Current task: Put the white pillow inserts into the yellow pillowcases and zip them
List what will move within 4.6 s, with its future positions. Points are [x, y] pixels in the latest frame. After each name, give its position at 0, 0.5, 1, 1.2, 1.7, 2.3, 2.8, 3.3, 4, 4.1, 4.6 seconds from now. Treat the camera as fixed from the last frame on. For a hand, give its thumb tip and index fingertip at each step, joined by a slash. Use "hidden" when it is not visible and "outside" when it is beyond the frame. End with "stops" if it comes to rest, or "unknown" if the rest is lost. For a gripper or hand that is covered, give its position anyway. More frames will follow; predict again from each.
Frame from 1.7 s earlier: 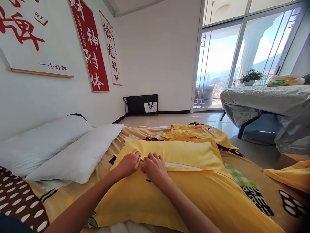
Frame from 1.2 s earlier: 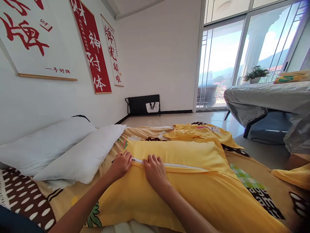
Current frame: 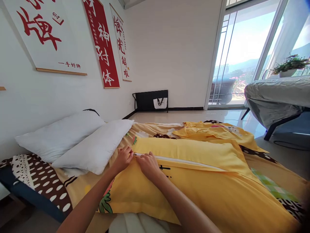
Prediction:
left hand: [132, 152]/[132, 156] [136, 152]/[135, 158] [135, 157]/[134, 161] [133, 158]/[132, 162] [132, 156]/[132, 159] [131, 161]/[136, 161] [132, 160]/[137, 160] [138, 162]/[135, 162] [134, 161]/[135, 163] [134, 161]/[136, 162] [132, 161]/[135, 156]
right hand: [141, 161]/[139, 163] [141, 161]/[139, 164] [141, 166]/[139, 168] [141, 167]/[139, 169] [142, 166]/[140, 168] [141, 165]/[139, 167] [141, 164]/[140, 167] [141, 168]/[139, 170] stops

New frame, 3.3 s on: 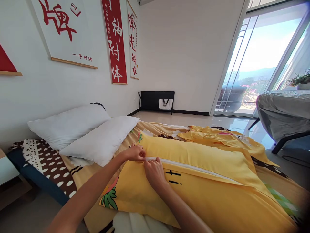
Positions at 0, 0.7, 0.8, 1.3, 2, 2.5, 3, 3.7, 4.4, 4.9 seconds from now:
yellow pillow with rabbit and carrot print: [194, 181] [195, 181] [196, 181] [194, 181] [190, 180] [188, 179] [185, 183] [185, 182] [189, 185] [192, 181]
left hand: [145, 160]/[141, 159] [141, 158]/[142, 160] [141, 158]/[143, 159] [139, 157]/[142, 153] [143, 153]/[141, 156] [147, 152]/[143, 155] [153, 157]/[153, 149] [135, 146]/[136, 151] [174, 169]/[174, 156] [165, 142]/[168, 135]
right hand: [148, 166]/[146, 168] [147, 166]/[146, 170] [147, 166]/[146, 170] [147, 167]/[145, 169] [173, 163]/[175, 164] unknown

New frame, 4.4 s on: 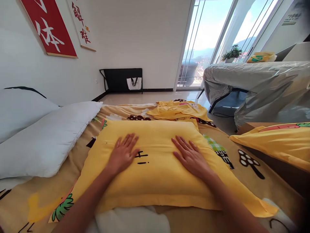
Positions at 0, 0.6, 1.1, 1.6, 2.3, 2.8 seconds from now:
yellow pillow with rabbit and carrot print: [154, 159] [156, 154] [151, 163] [154, 157] [157, 164] [161, 172]
left hand: [140, 149]/[139, 136] [127, 123]/[131, 115] unknown
right hand: [172, 152]/[170, 138] [178, 122]/[175, 115] [174, 127]/[173, 127] [209, 131]/[203, 141] unknown

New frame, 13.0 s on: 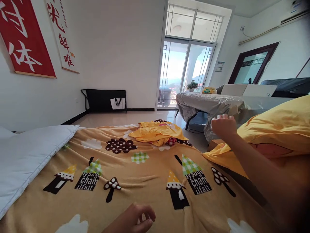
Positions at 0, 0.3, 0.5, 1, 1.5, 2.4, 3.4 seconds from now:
empty yellow pillowcase with carrot print: [157, 131] [157, 131] [158, 130] [151, 127] [155, 164] [115, 173] [130, 177]
left hand: [151, 222]/[155, 221] [149, 217]/[152, 215] [148, 215]/[151, 214] [138, 198]/[141, 185] [103, 131]/[97, 136] [3, 131]/outside unknown
right hand: [211, 123]/[213, 123] [160, 136]/[157, 131] [152, 141]/[153, 137] [155, 115]/[151, 113] [172, 106]/[173, 109] [180, 145]/[186, 147] [252, 100]/[245, 103]

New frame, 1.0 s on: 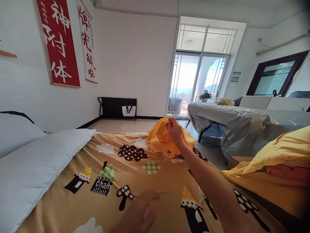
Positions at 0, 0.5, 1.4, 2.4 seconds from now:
empty yellow pillowcase with carrot print: [167, 137] [178, 176] [139, 179] [148, 187]
left hand: [154, 211]/[157, 197] [126, 139]/[121, 142] [63, 133]/[52, 128] unknown
right hand: [170, 125]/[166, 124] [193, 120]/[194, 123] [200, 160]/[206, 162] [281, 120]/[273, 122]

